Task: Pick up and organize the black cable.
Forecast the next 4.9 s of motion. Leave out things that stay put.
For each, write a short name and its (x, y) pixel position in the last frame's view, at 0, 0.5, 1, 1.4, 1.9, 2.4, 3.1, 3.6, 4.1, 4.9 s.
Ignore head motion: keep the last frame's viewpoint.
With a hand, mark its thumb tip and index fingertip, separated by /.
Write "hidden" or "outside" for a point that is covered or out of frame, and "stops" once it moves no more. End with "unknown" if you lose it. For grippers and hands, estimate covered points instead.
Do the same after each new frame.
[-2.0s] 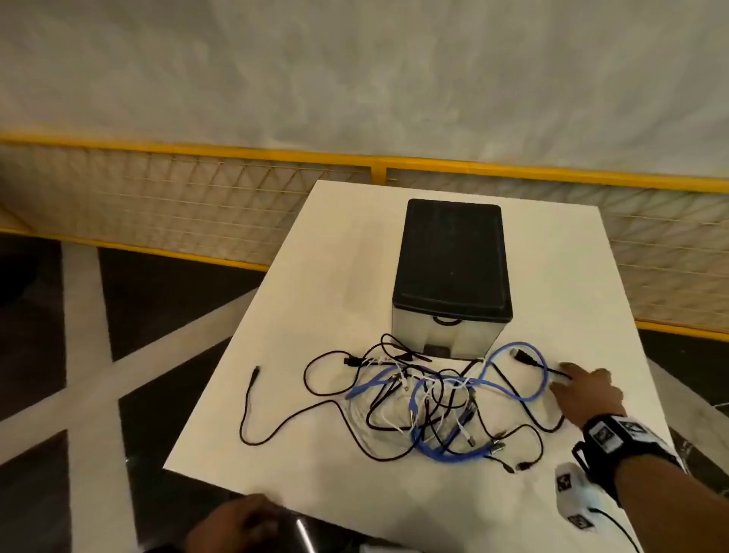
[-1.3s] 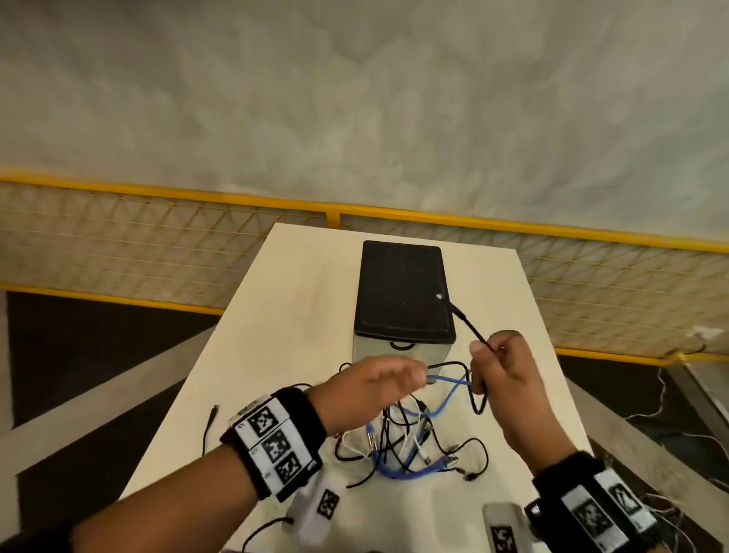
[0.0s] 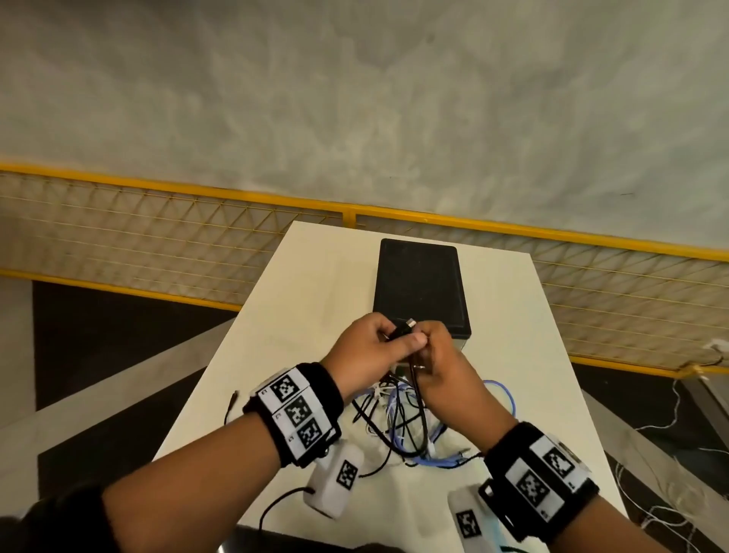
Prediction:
thick black HDMI cable: (410, 433) (362, 477) (343, 452) (338, 476) (352, 470) (380, 421) (368, 488) (344, 513) (302, 536) (328, 431)
blue cable: (439, 428) (439, 428) (439, 428) (439, 428) (433, 389) (443, 377) (409, 394) (419, 394) (425, 399) (441, 413)
left hand: (426, 338)/(401, 344) (414, 422)/(408, 415) (383, 371)/(358, 371) (401, 428)/(378, 424) (371, 475)/(365, 455) (433, 399)/(412, 416) (384, 455)/(365, 447) (289, 538)/(288, 518) (290, 507)/(308, 502) (342, 427)/(328, 439)
right hand: (416, 366)/(406, 340) (442, 353)/(406, 377) (415, 349)/(395, 348) (431, 352)/(413, 361) (437, 377)/(428, 373) (419, 384)/(408, 383) (421, 369)/(416, 374) (463, 349)/(461, 351) (452, 367)/(449, 368) (378, 411)/(375, 410)

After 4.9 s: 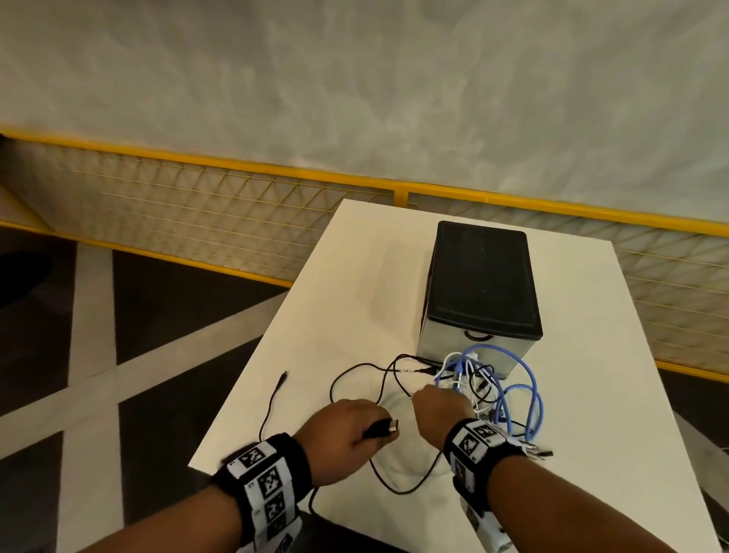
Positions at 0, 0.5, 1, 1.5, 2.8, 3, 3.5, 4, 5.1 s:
thick black HDMI cable: (378, 430) (398, 423) (412, 452) (401, 456) (426, 463) (343, 461) (459, 388) (362, 441) (303, 442)
thin white cable: (393, 450) (425, 386) (436, 408) (412, 399) (484, 444) (488, 416) (466, 493) (371, 507) (352, 523)
left hand: (394, 428)/(377, 438) (437, 331)/(453, 359) (453, 356)/(472, 370) (430, 374)/(417, 373) (446, 501)/(425, 495) (359, 516)/(338, 498) (479, 411)/(479, 408) (382, 486)/(371, 475) (370, 357)/(362, 364)
right hand: (429, 408)/(425, 406) (460, 353)/(447, 348) (477, 378)/(499, 352) (440, 393)/(416, 421) (510, 369)/(498, 368) (517, 369)/(506, 360) (476, 376)/(458, 375) (513, 368)/(499, 357) outside

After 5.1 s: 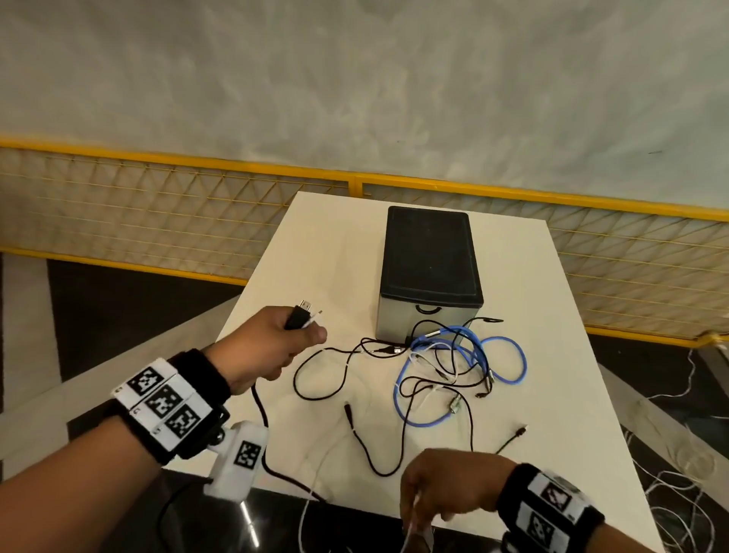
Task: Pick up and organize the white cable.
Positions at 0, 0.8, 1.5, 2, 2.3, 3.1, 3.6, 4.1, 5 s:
thick black HDMI cable: (262, 416) (226, 404) (352, 386) (395, 402) (393, 415) (332, 443) (346, 455) (315, 452) (310, 466)
thin white cable: (313, 485) (320, 481) (418, 438) (450, 453) (463, 477) (369, 507) (367, 492) (361, 515) (350, 529)
thin black cable: (385, 473) (348, 458) (416, 297) (419, 337) (421, 382) (399, 427) (415, 376) (399, 434) (397, 440)
left hand: (324, 331)/(317, 339) (293, 321)/(290, 351) (365, 275)/(386, 291) (404, 283)/(429, 303) (393, 287)/(403, 317) (398, 364)/(390, 364) (410, 399)/(407, 380) (327, 488)/(327, 476) (317, 509)/(315, 496)
right hand: (416, 514)/(403, 519) (383, 463)/(384, 456) (441, 317)/(437, 315) (411, 352)/(415, 356) (433, 347)/(399, 378) (429, 367)/(412, 366) (411, 363)/(386, 360) (449, 333)/(434, 332) (447, 325)/(435, 319)

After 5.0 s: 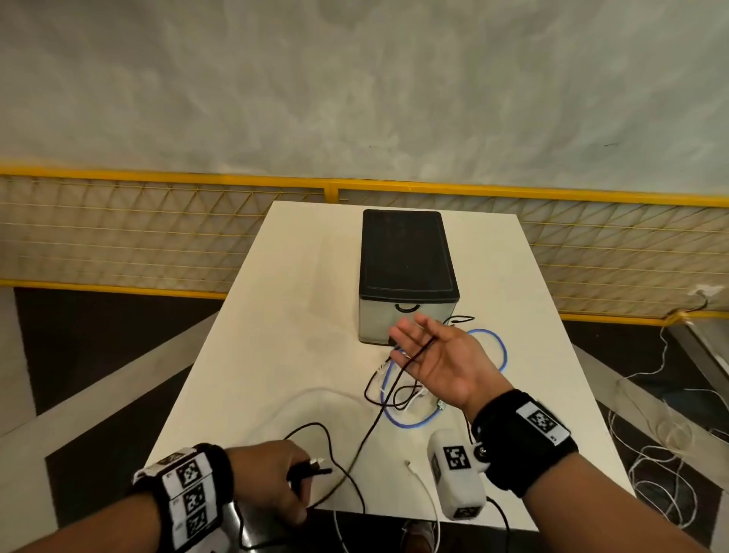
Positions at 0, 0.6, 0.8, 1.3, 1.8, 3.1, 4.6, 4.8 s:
thick black HDMI cable: (298, 472) (311, 470) (306, 446) (334, 454) (289, 484) (346, 409) (284, 446) (223, 442)
thin white cable: (342, 530) (364, 525) (365, 521) (363, 518) (364, 529) (364, 480) (373, 518) (372, 524)
thin black cable: (370, 431) (379, 447) (384, 448) (384, 450) (399, 483) (408, 454) (376, 431) (321, 433)
thin black USB cable: (396, 396) (396, 396) (396, 396) (396, 396) (396, 396) (420, 381) (347, 384) (326, 372)
left hand: (308, 515)/(305, 502) (372, 439)/(371, 430) (331, 488)/(326, 474) (400, 409)/(397, 403) (351, 452)/(347, 448) (408, 327)/(422, 345) (311, 342)/(289, 358) (248, 332)/(222, 344)
right hand: (425, 321)/(412, 316) (416, 335)/(405, 334) (429, 330)/(415, 327) (410, 347)/(394, 348) (426, 406)/(417, 414) (443, 372)/(422, 365) (410, 335)/(390, 333) (440, 336)/(434, 326)

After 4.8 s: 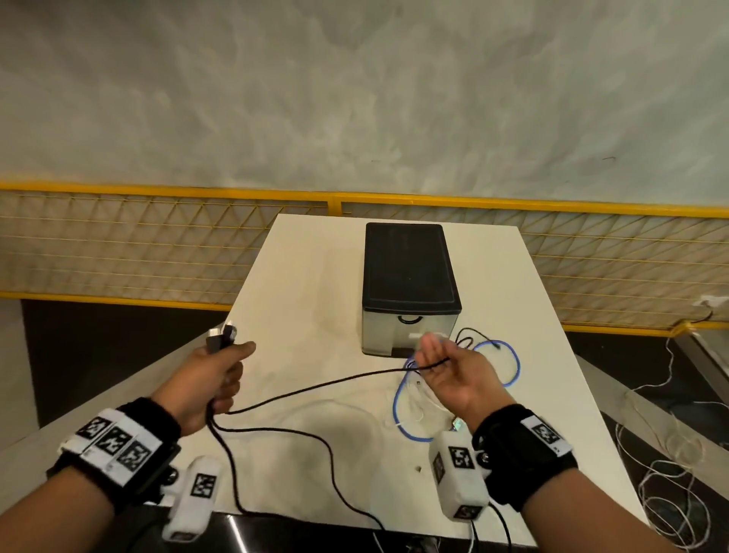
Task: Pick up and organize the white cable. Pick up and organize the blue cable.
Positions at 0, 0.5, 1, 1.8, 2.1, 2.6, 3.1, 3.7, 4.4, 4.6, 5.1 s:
thick black HDMI cable: (228, 454) (384, 366) (301, 441) (385, 406) (279, 486) (297, 463) (297, 442) (305, 453) (323, 433) (354, 416) (367, 425)
thin white cable: (376, 538) (375, 485) (373, 500) (372, 503) (377, 539) (375, 537) (372, 500) (371, 480) (371, 479) hidden hidden
thin black cable: (325, 445) (412, 457) (351, 483) (411, 475) (380, 481) (384, 460) (386, 456) (394, 453) (404, 454) (411, 457) (425, 469)
thin black USB cable: (330, 383) (355, 318) (372, 415) (379, 448) (376, 433) (335, 470) (348, 460) (344, 461) (356, 448) (387, 441) (401, 458)
white USB cable: (424, 399) (424, 399) (424, 399) (424, 399) (424, 399) (424, 399) (424, 399) (421, 372) (414, 338) (427, 311) (424, 360)
left hand: (254, 343)/(228, 355) (395, 374)/(406, 359) (317, 465)/(300, 475) (396, 432)/(395, 423) (350, 461)/(352, 452) (344, 367)/(335, 385) (346, 346)/(339, 366) (361, 370)/(352, 387) (369, 339)/(378, 359) (408, 323)/(420, 331) (408, 322)/(421, 330)
right hand: (443, 348)/(437, 338) (396, 360)/(377, 355) (435, 341)/(425, 336) (426, 365)/(415, 366) (422, 370)/(409, 368) (434, 486)/(424, 486) (441, 412)/(444, 420) (423, 402)/(413, 390) (414, 370)/(420, 352) (424, 307)/(427, 301) (434, 307)/(427, 331)

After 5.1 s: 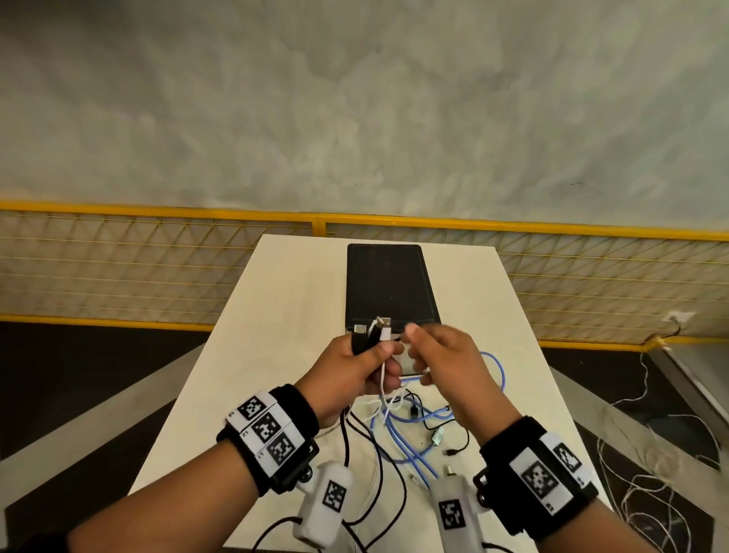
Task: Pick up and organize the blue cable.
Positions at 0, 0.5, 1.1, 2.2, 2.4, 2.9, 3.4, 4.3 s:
thick black HDMI cable: (346, 447) (328, 471) (259, 459) (309, 470) (370, 397) (336, 463) (357, 467) (308, 493)
thin white cable: hidden hidden hidden (363, 489) (368, 494) (380, 505) (383, 506) (391, 509)
thin black cable: (403, 490) (392, 489) (328, 493) (335, 508) (348, 511) (324, 530) (345, 535) (349, 512)
thin black USB cable: (379, 479) (360, 486) (289, 486) (312, 539) (309, 535) (301, 528) (324, 533) (330, 508)
white USB cable: (385, 382) (375, 390) (366, 455) (386, 391) (393, 366) (340, 528) (364, 533) (375, 485)
short black cable: (450, 428) (450, 428) (450, 428) (450, 428) (450, 428) (450, 428) (450, 428) (413, 401)
left hand: (387, 343)/(399, 350) (362, 365)/(349, 384) (315, 363)/(304, 383) (374, 385)/(360, 389) (387, 408)/(373, 406) (352, 488)/(349, 481) (380, 490)/(372, 489) (352, 410)/(340, 435)
right hand: (411, 328)/(405, 351) (397, 348)/(386, 354) (395, 351)/(388, 352) (388, 378)/(377, 378) (380, 391)/(364, 389) (386, 402)/(388, 407) (396, 529)/(392, 526) (420, 403)/(411, 404)

